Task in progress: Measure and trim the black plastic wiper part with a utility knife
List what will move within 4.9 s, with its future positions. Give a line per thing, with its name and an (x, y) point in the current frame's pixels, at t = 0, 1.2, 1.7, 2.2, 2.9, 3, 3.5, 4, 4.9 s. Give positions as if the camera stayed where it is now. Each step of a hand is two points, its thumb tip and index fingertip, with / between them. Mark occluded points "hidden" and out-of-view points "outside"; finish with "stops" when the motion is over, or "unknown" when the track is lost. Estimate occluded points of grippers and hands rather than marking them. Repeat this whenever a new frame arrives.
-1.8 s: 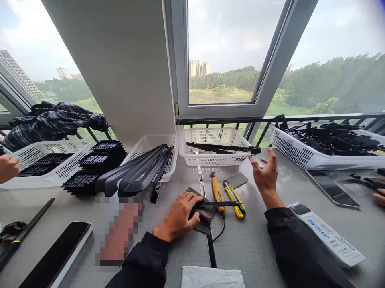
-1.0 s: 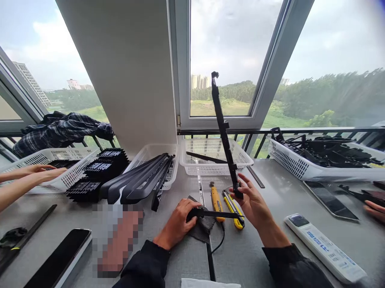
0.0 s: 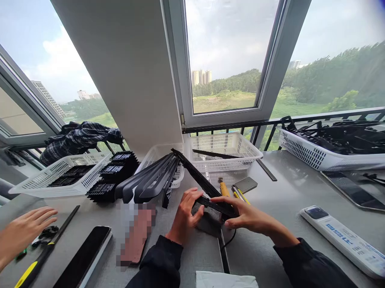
long black plastic wiper part: (202, 181) (190, 191) (192, 191) (198, 194) (193, 193) (194, 194) (195, 197) (195, 198) (205, 206)
black caliper: (217, 208) (212, 193) (216, 197) (219, 201) (214, 202) (214, 201) (214, 202) (214, 203) (224, 191)
left hand: (201, 205)/(205, 194) (189, 196)/(191, 191) (192, 196)/(195, 196) (196, 194)/(200, 206) (188, 192)/(205, 206) (189, 193)/(205, 205) (188, 194)/(200, 203) (190, 194)/(196, 206) (204, 202)/(207, 201)
right hand: (223, 226)/(210, 201) (223, 202)/(222, 202) (225, 199)/(225, 201) (224, 200)/(222, 201) (216, 205)/(211, 196) (217, 204)/(212, 195) (219, 204)/(213, 193) (219, 204)/(214, 194) (226, 195)/(226, 186)

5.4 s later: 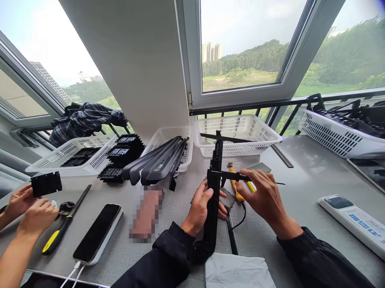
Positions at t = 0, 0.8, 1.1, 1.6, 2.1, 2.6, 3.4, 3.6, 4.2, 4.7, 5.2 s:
long black plastic wiper part: (214, 192) (211, 194) (211, 194) (202, 194) (198, 215) (216, 235) (216, 237) (217, 235) (212, 234) stops
black caliper: (236, 177) (232, 177) (232, 178) (239, 171) (238, 173) (241, 170) (240, 172) (237, 176) (235, 176) stops
left hand: (214, 187)/(217, 185) (213, 186)/(215, 188) (212, 186)/(214, 189) (197, 176)/(207, 184) (190, 171)/(205, 178) (205, 185)/(220, 193) (209, 186)/(227, 188) (211, 189)/(228, 200) (208, 183)/(222, 188) (209, 183)/(216, 179) (209, 182)/(218, 181)

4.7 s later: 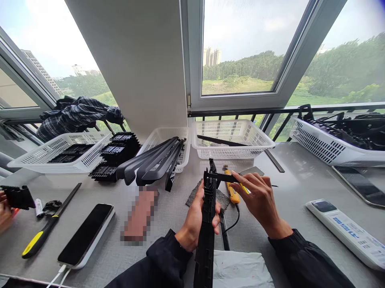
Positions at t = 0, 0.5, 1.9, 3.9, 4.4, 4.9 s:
long black plastic wiper part: (206, 238) (207, 239) (192, 224) hidden (193, 264) (198, 256)
black caliper: (230, 179) (230, 180) (248, 170) (277, 198) stops
yellow and black utility knife: (245, 189) (245, 189) (245, 189) (254, 192) (243, 219) (242, 233)
left hand: (205, 185)/(212, 181) (205, 184)/(214, 183) (192, 178)/(198, 188) unknown
right hand: (233, 183)/(229, 173) (232, 184)/(228, 173) (250, 171)/(246, 175) (252, 199)/(251, 182) (239, 217)/(237, 209) (238, 231)/(237, 224)

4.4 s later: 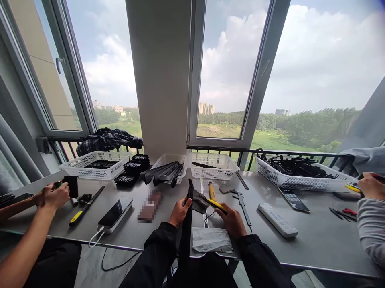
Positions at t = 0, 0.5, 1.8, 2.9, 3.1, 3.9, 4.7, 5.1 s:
long black plastic wiper part: (186, 232) (189, 231) (194, 212) (195, 216) (196, 215) (196, 217) stops
yellow and black utility knife: (217, 206) (215, 211) (214, 198) stops
left hand: (193, 198)/(193, 202) (198, 206)/(196, 200) (200, 187)/(200, 195) (202, 189)/(202, 197) (203, 189)/(202, 197) (205, 194)/(203, 196) (204, 201)/(204, 193) (205, 200)/(204, 193)
right hand: (216, 207)/(217, 209) (214, 213)/(216, 215) (213, 199)/(215, 200) (214, 202)/(212, 201) (215, 202)/(211, 202) stops

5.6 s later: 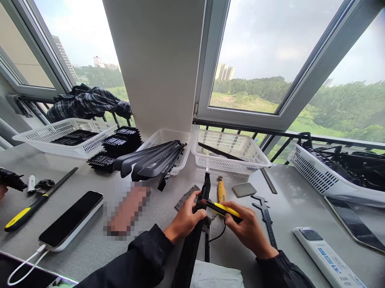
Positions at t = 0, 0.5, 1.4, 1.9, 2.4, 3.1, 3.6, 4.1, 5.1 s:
yellow and black utility knife: (223, 210) (233, 202) (232, 204) (234, 200) (234, 201) (234, 203) (233, 201) (232, 200) (231, 203)
left hand: (207, 213)/(206, 194) (212, 215)/(210, 198) (209, 216)/(209, 189) (209, 216)/(210, 190) (209, 218)/(210, 191) (209, 217)/(209, 190) (208, 216)/(209, 190) (209, 213)/(209, 189) (199, 192)/(208, 193)
right hand: (228, 213)/(219, 208) (235, 207)/(228, 201) (235, 207)/(229, 202) (238, 205)/(231, 200) (237, 205)/(231, 201) (236, 205)/(230, 203) (234, 206)/(228, 202) (236, 204)/(230, 200) (232, 207)/(227, 202)

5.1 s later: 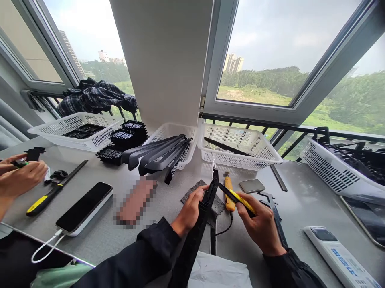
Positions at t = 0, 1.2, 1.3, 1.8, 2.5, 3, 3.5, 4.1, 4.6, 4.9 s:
long black plastic wiper part: (195, 236) (194, 236) (194, 237) (195, 235) (196, 230) (196, 229) (199, 230) (227, 225) stops
yellow and black utility knife: (237, 198) (222, 215) (222, 213) (223, 213) (228, 205) stops
left hand: (205, 186)/(214, 188) (192, 182)/(209, 184) (193, 182)/(209, 185) (194, 181)/(208, 183) (203, 185)/(212, 188) (204, 185)/(210, 196) (205, 187)/(208, 200) (204, 187)/(205, 194) stops
right hand: (238, 203)/(233, 197) (226, 217)/(217, 211) (226, 215)/(218, 209) (227, 215)/(218, 210) (231, 208)/(224, 201) (234, 207)/(226, 201) (234, 207)/(227, 200) (231, 208)/(224, 201) stops

